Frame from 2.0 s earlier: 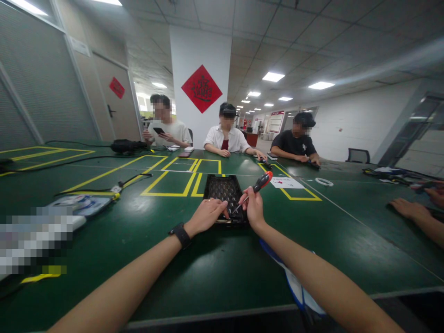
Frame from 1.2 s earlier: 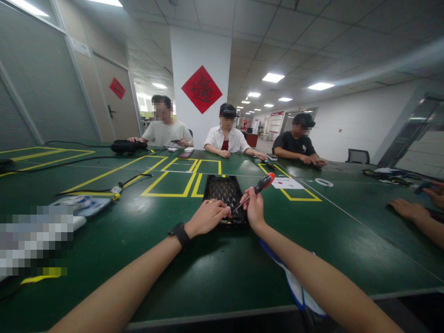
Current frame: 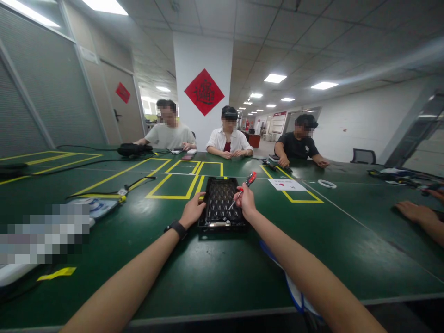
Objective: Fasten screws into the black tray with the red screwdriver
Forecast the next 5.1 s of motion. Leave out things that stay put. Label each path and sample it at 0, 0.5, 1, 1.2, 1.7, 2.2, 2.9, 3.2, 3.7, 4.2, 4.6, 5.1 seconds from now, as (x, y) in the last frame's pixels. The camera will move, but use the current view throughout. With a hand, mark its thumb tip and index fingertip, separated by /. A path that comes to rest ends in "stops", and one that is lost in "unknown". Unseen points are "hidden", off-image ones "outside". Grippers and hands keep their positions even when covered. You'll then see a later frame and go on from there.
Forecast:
left hand: (204, 204)/(206, 194) (210, 199)/(212, 191) (237, 213)/(233, 213) (235, 211)/(233, 212) (234, 213)/(232, 214) (234, 215)/(230, 215) (235, 214)/(236, 216) (235, 215)/(233, 214) (233, 211)/(234, 215) (235, 214)/(230, 215) stops
right hand: (246, 184)/(240, 188) (247, 188)/(244, 190) (245, 192)/(242, 190) stops

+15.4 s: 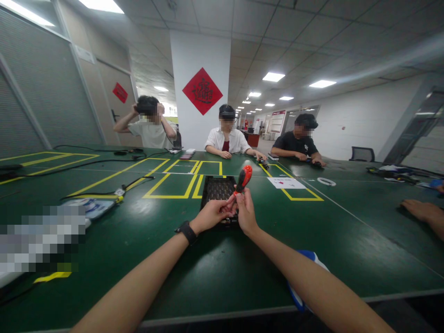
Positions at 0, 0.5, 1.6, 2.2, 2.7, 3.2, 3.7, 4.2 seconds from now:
red and black screwdriver: (241, 185) (239, 184) (240, 184) (241, 183) (242, 184) (241, 184) (241, 188) (189, 173)
left hand: (232, 215)/(231, 214) (232, 213)/(229, 216) (232, 214)/(230, 214) (234, 216)/(231, 215) (232, 213)/(232, 214) (231, 212)/(236, 208) (232, 206)/(233, 203) (187, 187)/(188, 190)
right hand: (239, 195)/(236, 188) (238, 195)/(236, 190) (238, 196)/(235, 189) (238, 196)/(236, 190) (238, 195)/(237, 189) (241, 195)/(238, 188) (237, 198)/(236, 191) (246, 191)/(247, 187)

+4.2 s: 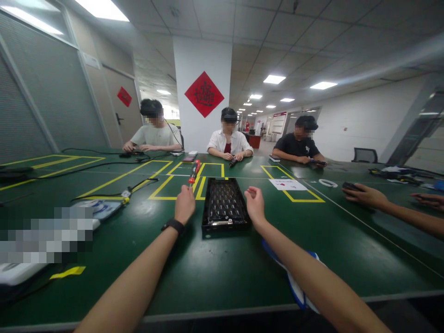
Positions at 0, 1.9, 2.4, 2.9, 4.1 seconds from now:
red and black screwdriver: (194, 175) (200, 198) stops
black tray: (225, 203) (327, 216) stops
left hand: (192, 189)/(192, 192) (196, 206)/(196, 202) stops
right hand: (248, 193)/(249, 188) (343, 238)/(351, 241) (341, 233)/(354, 241) (340, 234)/(352, 242) (354, 234)/(354, 234)

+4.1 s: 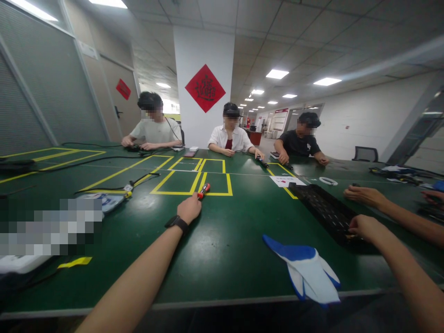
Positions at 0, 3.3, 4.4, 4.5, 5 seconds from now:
red and black screwdriver: (203, 193) (204, 189) (237, 195) (237, 196) (255, 190)
black tray: (329, 213) (284, 195) (231, 206) stops
left hand: (199, 201)/(198, 198) (204, 194)/(201, 194) (227, 198)/(229, 195) (225, 196)/(227, 194) (214, 188)/(210, 177)
right hand: (351, 230)/(351, 230) (300, 191)/(301, 196) (246, 194)/(248, 180) (244, 198)/(241, 186) (254, 191)/(253, 190)

